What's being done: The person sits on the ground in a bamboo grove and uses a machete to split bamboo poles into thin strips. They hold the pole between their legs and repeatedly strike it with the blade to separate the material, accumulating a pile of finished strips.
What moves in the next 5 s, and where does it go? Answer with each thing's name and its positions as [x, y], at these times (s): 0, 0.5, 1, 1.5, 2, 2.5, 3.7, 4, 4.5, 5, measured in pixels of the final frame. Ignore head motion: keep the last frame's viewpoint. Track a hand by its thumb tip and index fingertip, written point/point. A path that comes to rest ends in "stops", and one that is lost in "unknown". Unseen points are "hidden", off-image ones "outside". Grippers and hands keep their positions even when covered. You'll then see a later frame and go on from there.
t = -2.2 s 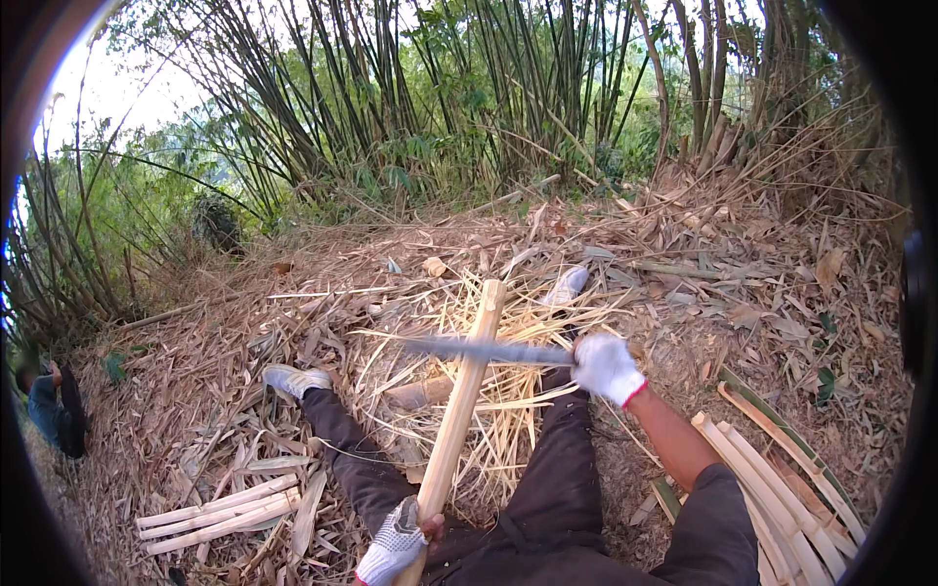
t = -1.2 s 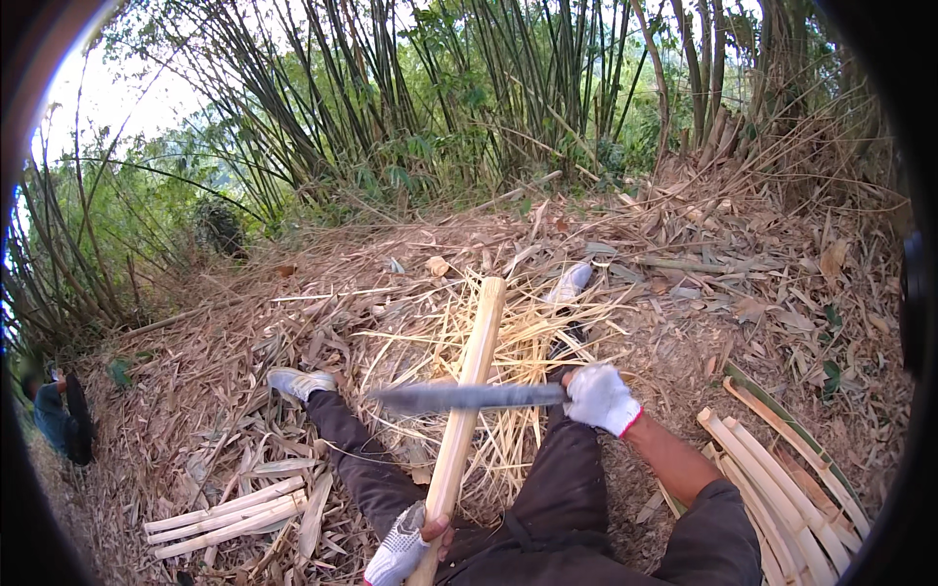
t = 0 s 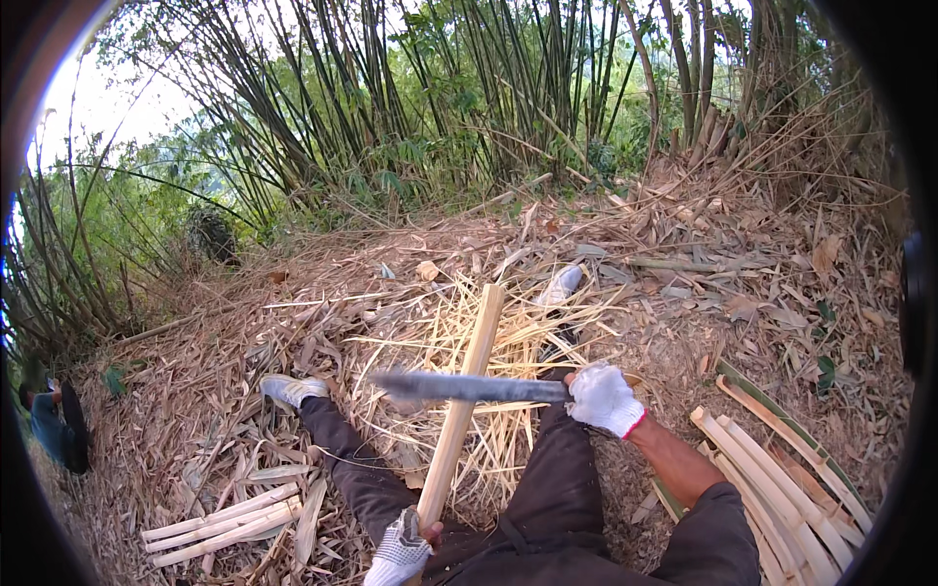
machete with wooden handle: [506, 390] [509, 363] [514, 358] [562, 288] [483, 409] [495, 363] [496, 391] [494, 383] [518, 319] [552, 300]
right hand: [576, 395]/[582, 386] [579, 379]/[585, 366] [585, 371]/[587, 362] [600, 340]/[607, 338] [561, 405]/[565, 394] [565, 390]/[570, 379] [571, 397]/[576, 383] [569, 391]/[574, 378] [576, 360]/[583, 350] [596, 355]/[603, 348]

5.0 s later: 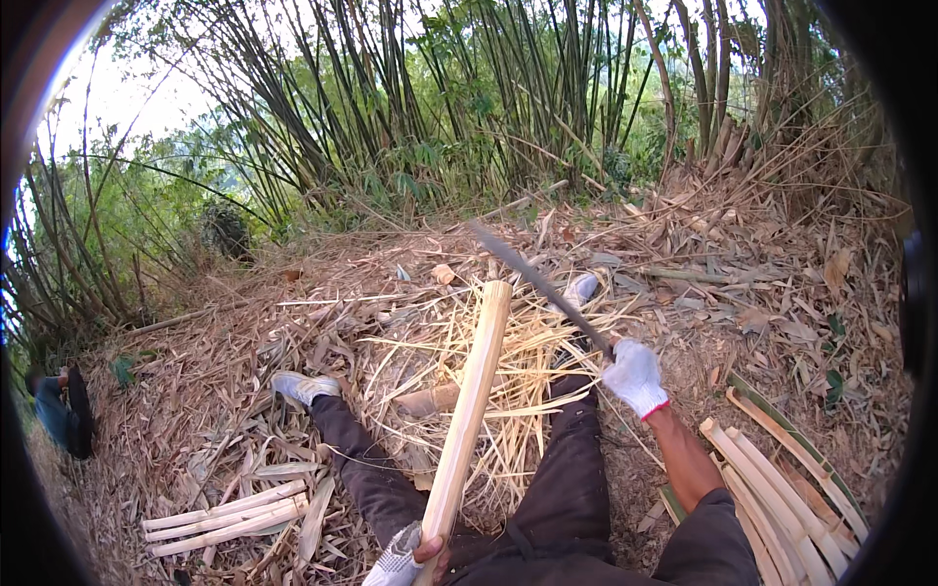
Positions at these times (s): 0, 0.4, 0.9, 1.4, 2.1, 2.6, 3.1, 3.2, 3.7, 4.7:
machete with wooden handle: [566, 308] [562, 297] [481, 443] [483, 433] [542, 354] [521, 383] [550, 372] [565, 369] [595, 403] [545, 420]
pale shaved bamboo stick: [462, 432] [471, 437] [459, 437] [454, 446] [450, 428] [464, 448] [472, 461] [467, 465] [437, 466] [476, 440]
left hand: [443, 542]/[446, 540] [454, 539]/[450, 543] [453, 504]/[454, 507] [454, 506]/[453, 509] [452, 466]/[453, 451] [459, 449]/[460, 449] [447, 549]/[449, 549] [449, 537]/[452, 537] [429, 443]/[457, 452] [487, 427]/[497, 436]
right hand: [607, 363]/[614, 356] [603, 350]/[610, 346] [560, 447]/[564, 433] [564, 428]/[572, 418] [521, 407]/[522, 401] [504, 401]/[506, 402] [535, 387]/[538, 388] [548, 388]/[551, 388] [579, 434]/[582, 434] [564, 458]/[578, 439]

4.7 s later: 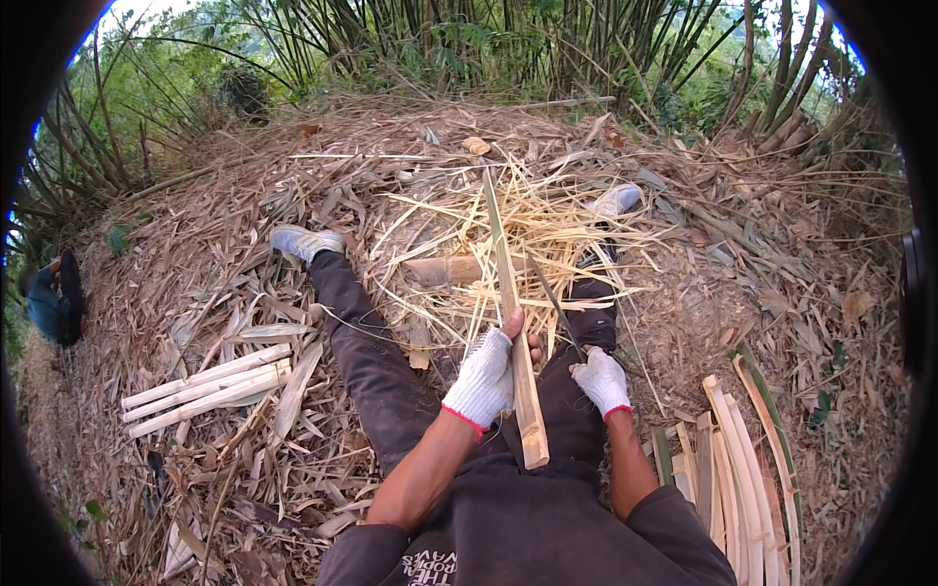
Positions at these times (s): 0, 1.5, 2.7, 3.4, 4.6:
machete with wooden handle: [563, 319] [577, 329] [567, 340] [548, 317] [490, 381]
pale shaved bamboo stick: [514, 322] [309, 241] [211, 393] [229, 374] [229, 374]
left hand: [515, 311]/[522, 324] [372, 361]/[382, 323] [236, 383]/[244, 377] [280, 362]/[271, 362] [375, 361]/[359, 348]
right hand: [574, 367]/[590, 350] [585, 356]/[595, 340] [575, 363]/[588, 350] [564, 361]/[577, 349] [575, 397]/[577, 383]

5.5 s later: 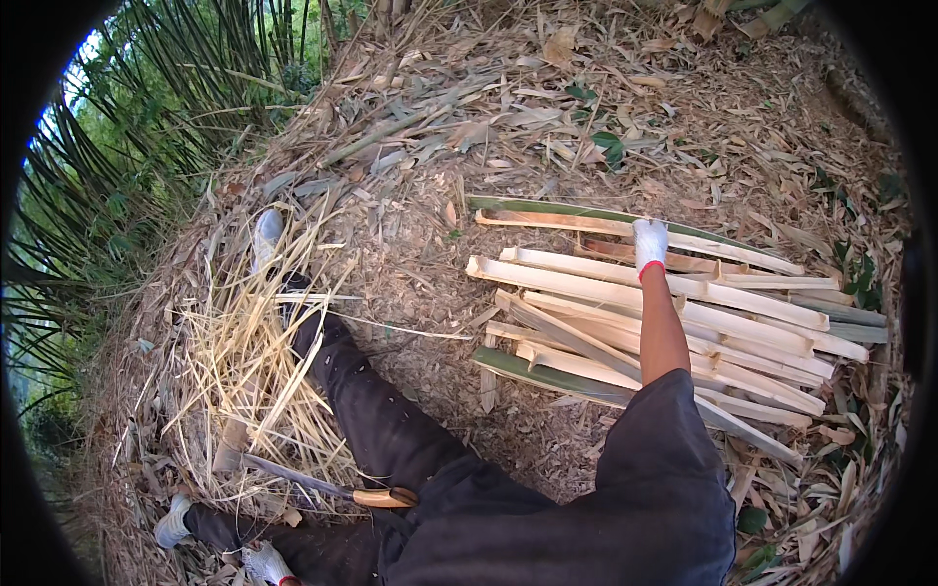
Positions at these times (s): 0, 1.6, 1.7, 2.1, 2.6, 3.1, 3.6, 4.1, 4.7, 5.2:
machete with wooden handle: [325, 486] [325, 486] [325, 486] [325, 486] [325, 486] [325, 486] [325, 486] [325, 486] [320, 479] [307, 471]
green-skinned bamboo slat: [645, 221] [668, 204] [670, 199] [682, 122] [99, 459] [217, 521] [213, 528] outside outside outside
right hand: [644, 222]/[645, 226] [668, 198]/[669, 183] [666, 194]/[668, 176] [669, 110]/[661, 76] [167, 395]/[156, 367] [265, 479]/[254, 462] [429, 322]/[427, 304] [401, 278]/[406, 272] [375, 497]/[362, 472] [376, 504]/[355, 483]

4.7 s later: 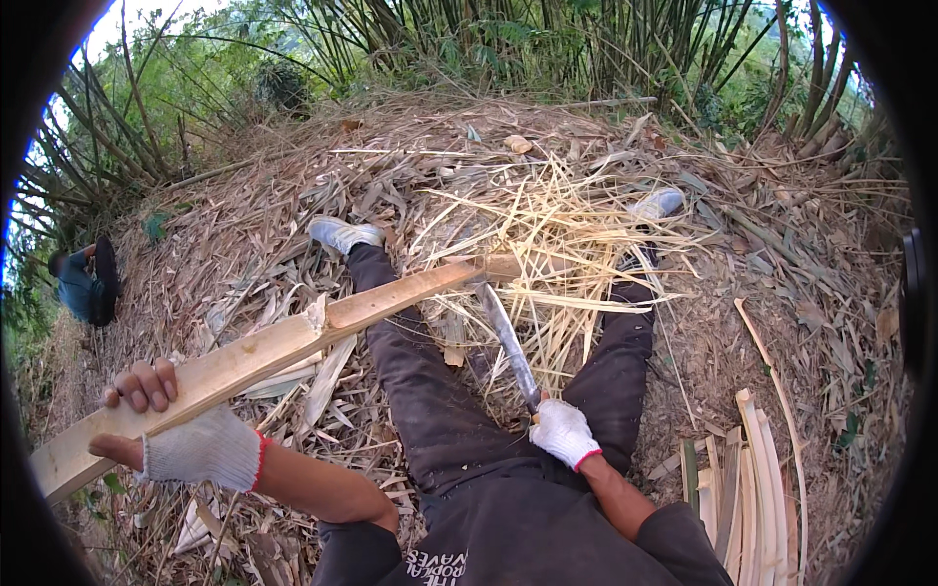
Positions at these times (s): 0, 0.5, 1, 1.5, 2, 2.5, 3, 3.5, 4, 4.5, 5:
machete with wooden handle: [520, 369] [573, 368] [512, 323] [455, 318] [417, 310] [403, 313] [406, 308] [491, 295] [532, 298] [594, 235] [522, 275]
green-skinned bamboo slat: [300, 334] [307, 297] [284, 295] [330, 306] [345, 313] [343, 311] [348, 306] [335, 302] [340, 294] [347, 269] [338, 287]
left hand: [88, 448]/[116, 394] [83, 413]/[110, 317] [78, 381]/[104, 306] [87, 397]/[120, 343] [102, 404]/[134, 373] [98, 389]/[135, 363] [94, 380]/[132, 364] [93, 347]/[127, 339] [92, 324]/[118, 318] [87, 317]/[89, 235] [87, 409]/[93, 288]
right hand: [536, 427]/[548, 403] [592, 446]/[575, 412] [534, 397]/[542, 381] [503, 398]/[511, 378] [472, 390]/[479, 363] [471, 383]/[476, 358] [480, 369]/[486, 348] [521, 342]/[526, 338] [547, 331]/[551, 338] [587, 248]/[585, 259] [543, 358]/[551, 342]

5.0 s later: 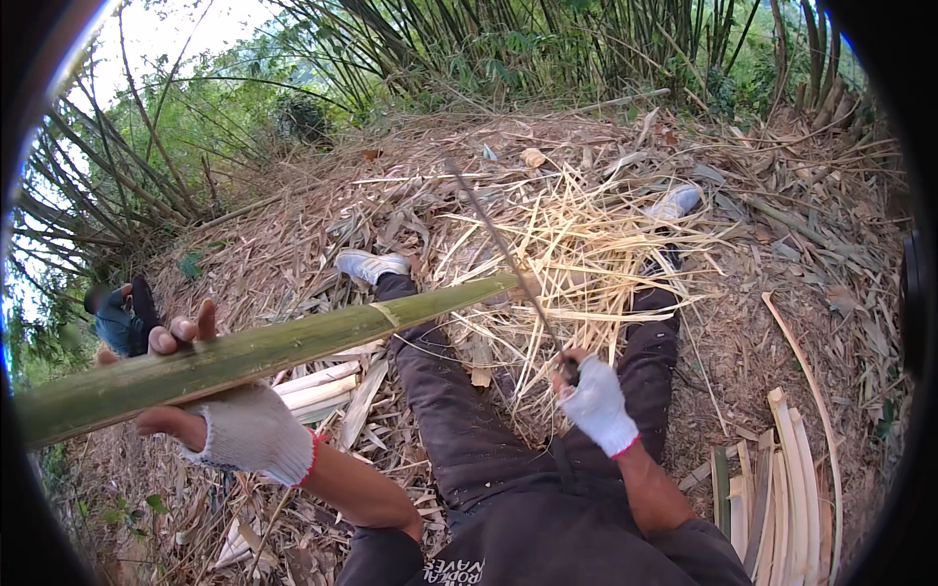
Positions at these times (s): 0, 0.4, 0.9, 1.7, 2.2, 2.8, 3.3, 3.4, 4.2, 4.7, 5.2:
machete with wooden handle: [531, 296] [408, 365] [380, 388] [406, 367] [427, 352] [477, 320] [475, 314] [519, 309] [549, 315] [559, 325] [563, 348]
green-skinned bamboo slat: [337, 331] [337, 361] [350, 358] [347, 353] [350, 352] [357, 335] [350, 327] [349, 319] [358, 304] [333, 300] [316, 312]
left hand: [133, 436]/[132, 343] [142, 480]/[127, 393] [146, 472]/[133, 406] [140, 457]/[136, 399] [141, 452]/[136, 396] [131, 425]/[132, 375] [122, 392]/[130, 351] [119, 377]/[130, 341] [114, 332]/[125, 303] [116, 333]/[128, 300] [115, 353]/[119, 311]
right hand: [555, 376]/[563, 360] [479, 426]/[483, 403] [473, 440]/[475, 412] [486, 438]/[487, 411] [500, 417]/[504, 395] [524, 390]/[530, 373] [534, 377]/[538, 366] [548, 368]/[553, 364] [567, 357]/[571, 359] [566, 357]/[568, 364] [560, 388]/[567, 393]

